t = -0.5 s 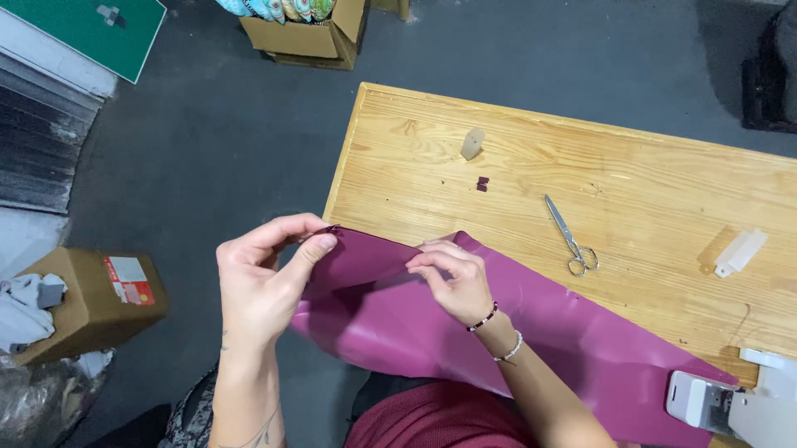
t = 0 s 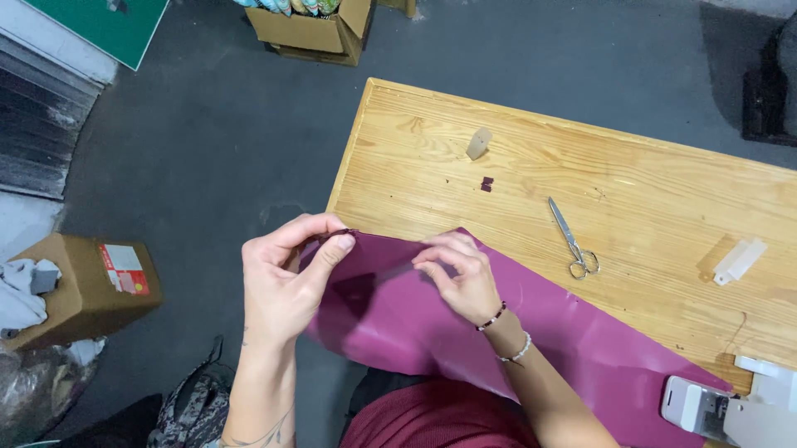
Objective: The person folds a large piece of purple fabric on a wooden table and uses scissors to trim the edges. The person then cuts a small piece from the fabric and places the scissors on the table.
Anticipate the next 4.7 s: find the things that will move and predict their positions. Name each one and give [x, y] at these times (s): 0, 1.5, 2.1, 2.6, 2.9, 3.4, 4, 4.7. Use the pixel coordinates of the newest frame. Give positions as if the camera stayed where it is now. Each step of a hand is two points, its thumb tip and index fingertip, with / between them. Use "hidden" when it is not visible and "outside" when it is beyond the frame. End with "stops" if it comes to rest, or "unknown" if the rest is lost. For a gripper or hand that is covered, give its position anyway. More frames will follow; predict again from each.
large purple fabric: [501, 326] [478, 323] stops
left hand: [354, 236]/[350, 235] [372, 247]/[370, 244] [368, 245]/[364, 242] [368, 246]/[363, 238] [367, 244]/[362, 238] [366, 242]/[364, 235] [371, 250]/[376, 237] [373, 248]/[378, 236]
right hand: [417, 264]/[418, 264] [391, 238]/[390, 242] [367, 266]/[373, 260] [375, 273]/[381, 256] [370, 266]/[376, 255] [370, 245]/[373, 243] [395, 230]/[400, 222] [391, 237]/[396, 239]

